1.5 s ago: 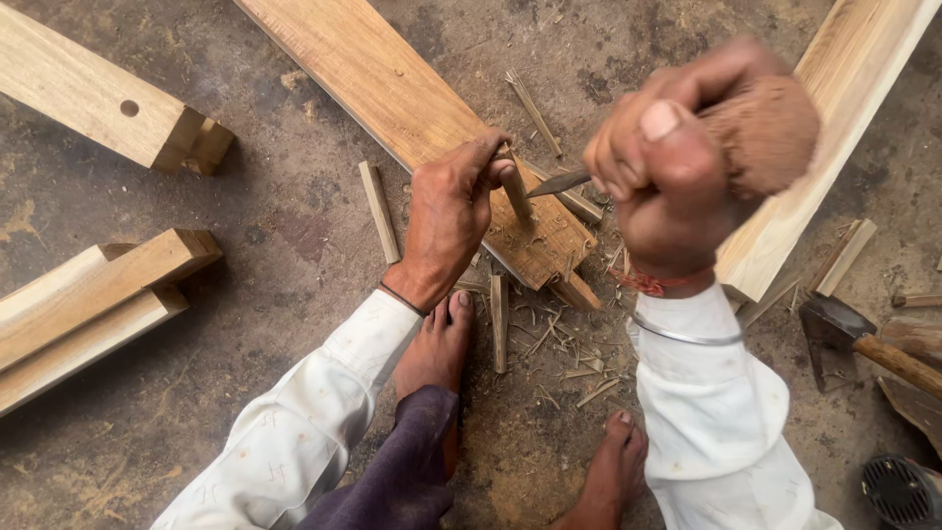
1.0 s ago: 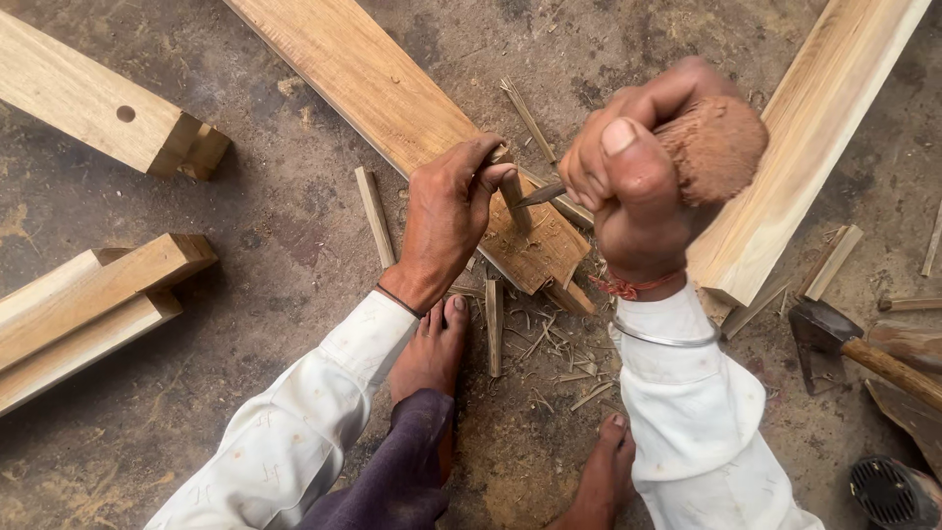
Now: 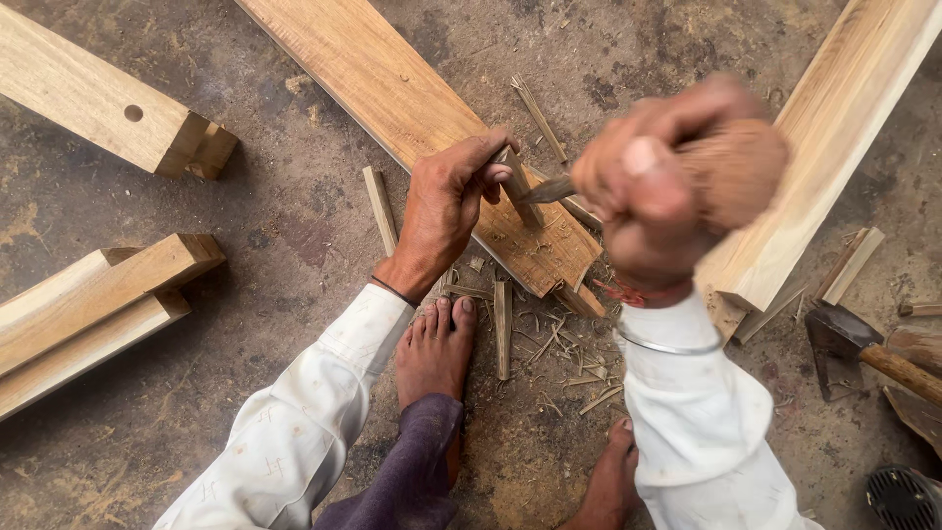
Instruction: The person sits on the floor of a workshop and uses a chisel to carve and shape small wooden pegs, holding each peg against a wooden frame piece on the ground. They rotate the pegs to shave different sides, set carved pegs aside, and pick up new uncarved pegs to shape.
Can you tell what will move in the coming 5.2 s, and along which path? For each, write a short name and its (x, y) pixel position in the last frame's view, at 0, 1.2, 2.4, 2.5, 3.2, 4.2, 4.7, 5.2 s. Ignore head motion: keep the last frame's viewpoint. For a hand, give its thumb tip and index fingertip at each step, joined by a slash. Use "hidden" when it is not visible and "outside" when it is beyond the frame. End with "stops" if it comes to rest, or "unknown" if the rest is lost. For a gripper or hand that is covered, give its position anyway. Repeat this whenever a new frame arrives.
wooden-handled chisel: (714, 171) (890, 200) (763, 171) (805, 172) (770, 164) (651, 152) (646, 164) (722, 159)
left hand: (507, 170)/(512, 138) (516, 167)/(522, 141) (507, 163)/(511, 137) (506, 161)/(509, 138) (505, 161)/(510, 137) (489, 170)/(522, 142) (490, 160)/(519, 140) (509, 167)/(515, 147)
right hand: (672, 141)/(681, 158) (680, 153)/(690, 162) (668, 142)/(679, 149) (692, 134)/(696, 142) (692, 139)/(690, 161) (592, 130)/(599, 148) (600, 131)/(609, 147) (662, 136)/(672, 147)

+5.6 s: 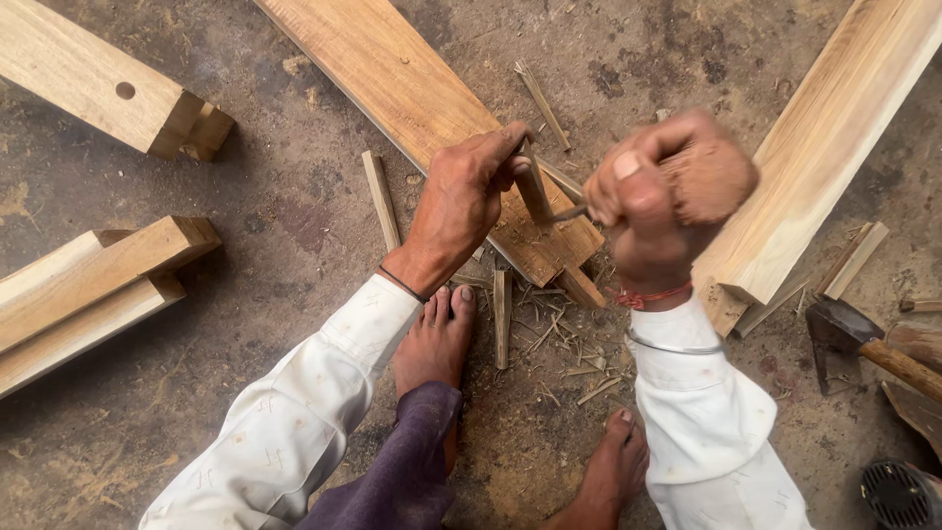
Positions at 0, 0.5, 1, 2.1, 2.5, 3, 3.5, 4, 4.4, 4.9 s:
wooden-handled chisel: (695, 180) (803, 184) (707, 167) (704, 203) (768, 195) (860, 171) (682, 155) (640, 160) (766, 152) (665, 158)
left hand: (513, 160)/(531, 134) (523, 153)/(536, 141) (524, 157)/(537, 143) (524, 182)/(539, 146) (518, 161)/(522, 130) (512, 159)/(517, 133) (518, 164)/(526, 137) (519, 162)/(532, 137) (520, 161)/(528, 137) (511, 156)/(520, 128)
right hand: (638, 144)/(646, 161) (690, 153)/(694, 155) (632, 149)/(644, 157) (658, 177)/(658, 190) (684, 154)/(690, 160) (702, 152)/(715, 158) (625, 123)/(621, 147) (583, 146)/(596, 166) (705, 129)/(695, 152) (611, 127)/(622, 145)

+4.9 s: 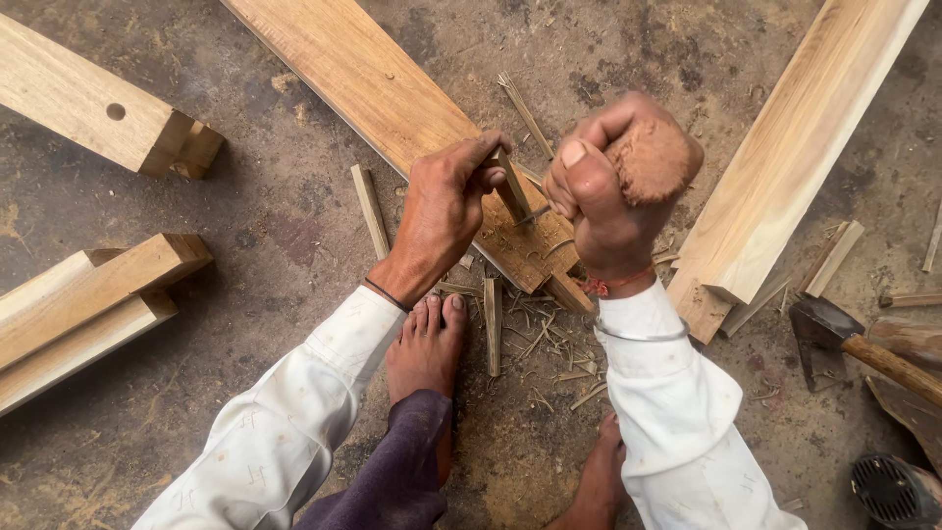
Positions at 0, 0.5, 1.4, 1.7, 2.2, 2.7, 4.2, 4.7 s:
wooden-handled chisel: (642, 163) (666, 165) (730, 153) (690, 136) (703, 148) (781, 167) (685, 151) (780, 170)
left hand: (497, 166)/(505, 139) (503, 168)/(516, 138) (506, 167)/(515, 143) (497, 164)/(513, 141) (502, 166)/(516, 142) (522, 162)/(520, 129) (519, 162)/(507, 149) (523, 163)/(510, 158)
right hand: (589, 136)/(600, 152) (615, 143)/(623, 159) (641, 136)/(646, 147) (635, 117)/(641, 141) (641, 136)/(649, 147) (651, 144)/(662, 153) (615, 130)/(631, 139) (657, 151)/(675, 154)

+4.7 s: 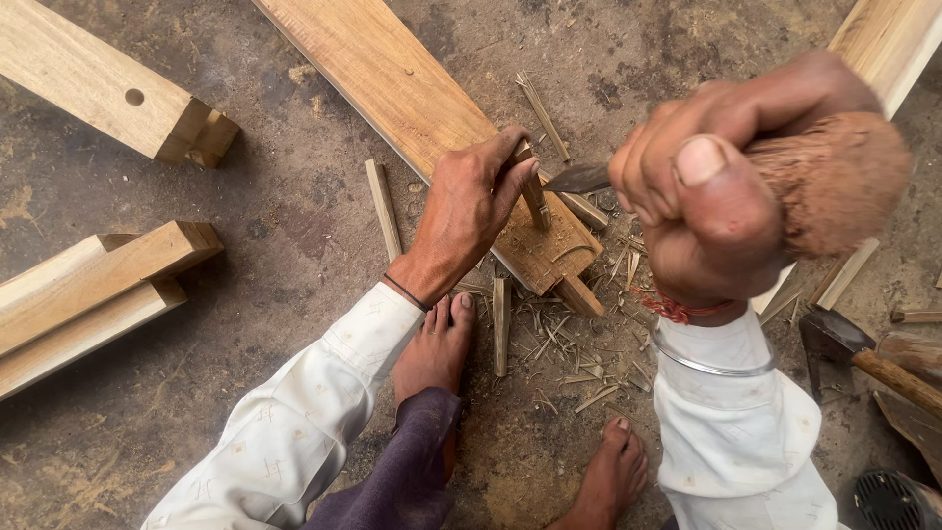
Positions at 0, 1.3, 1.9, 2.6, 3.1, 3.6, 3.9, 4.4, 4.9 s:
wooden-handled chisel: (810, 181) (885, 182) (633, 174) (760, 177) (643, 178) (678, 177) (762, 157) (725, 152) (862, 189)
left hand: (539, 164)/(526, 158) (537, 165)/(523, 156) (542, 163)/(530, 143) (545, 168)/(529, 151) (541, 171)/(525, 157) (536, 171)/(518, 161) (515, 171)/(526, 146) (499, 179)/(536, 152) (513, 171)/(523, 150)
right hand: (683, 158)/(701, 161) (716, 133)/(727, 140) (605, 147)/(621, 163) (647, 137)/(665, 141) (598, 143)/(616, 164) (626, 143)/(638, 158) (678, 130)/(687, 141) (665, 139)/(671, 155) (724, 164)/(733, 162)

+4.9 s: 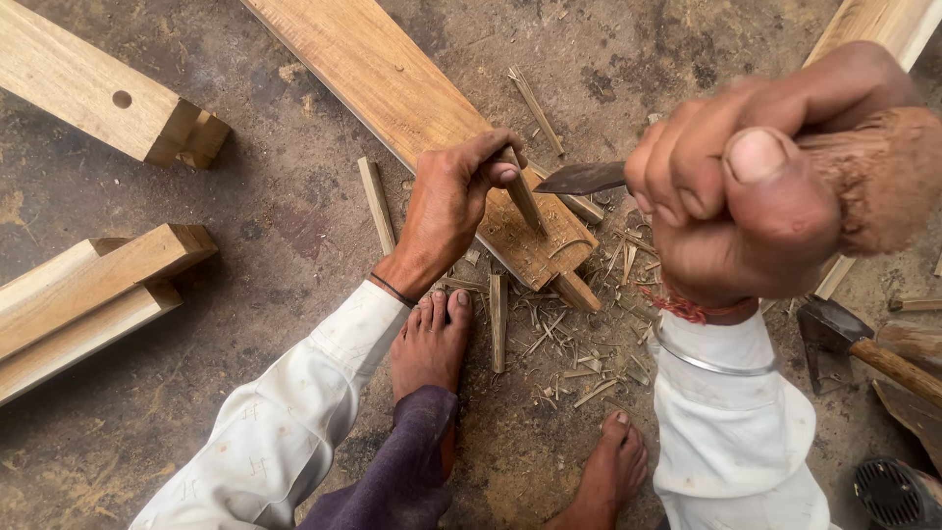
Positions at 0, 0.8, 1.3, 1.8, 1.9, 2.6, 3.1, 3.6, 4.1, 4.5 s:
wooden-handled chisel: (854, 177) (785, 190) (897, 212) (901, 187) (808, 177) (776, 166) (889, 186) (679, 154) (695, 142) (644, 162)
right hand: (715, 154)/(725, 153) (688, 166)/(696, 182) (693, 153)/(699, 172) (735, 157)/(746, 168) (686, 142)/(690, 161) (693, 154)/(706, 158) (704, 165)/(710, 187) (626, 134)/(633, 146) (638, 119)/(650, 133) (593, 134)/(607, 152)

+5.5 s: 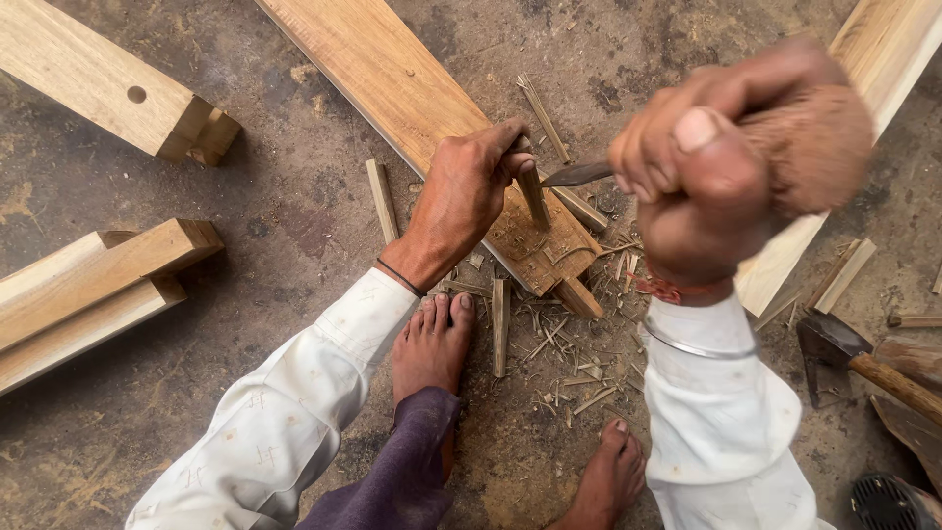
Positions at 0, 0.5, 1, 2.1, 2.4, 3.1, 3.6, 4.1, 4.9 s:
wooden-handled chisel: (787, 149) (870, 196) (835, 180) (774, 146) (675, 165) (701, 153) (687, 159) (687, 167) (695, 162)
left hand: (528, 154)/(524, 139) (532, 156)/(525, 142) (519, 155)/(521, 146) (512, 156)/(515, 144) (506, 157)/(521, 134) (537, 152)/(526, 144) (533, 149)/(519, 136) (528, 149)/(520, 142) (505, 158)/(529, 132)
right hand: (691, 127)/(698, 125) (701, 145)/(712, 157) (684, 156)/(691, 172) (672, 119)/(675, 134) (617, 136)/(629, 151) (635, 133)/(651, 143) (648, 121)/(656, 143) (630, 132)/(640, 150) (641, 119)/(651, 138)

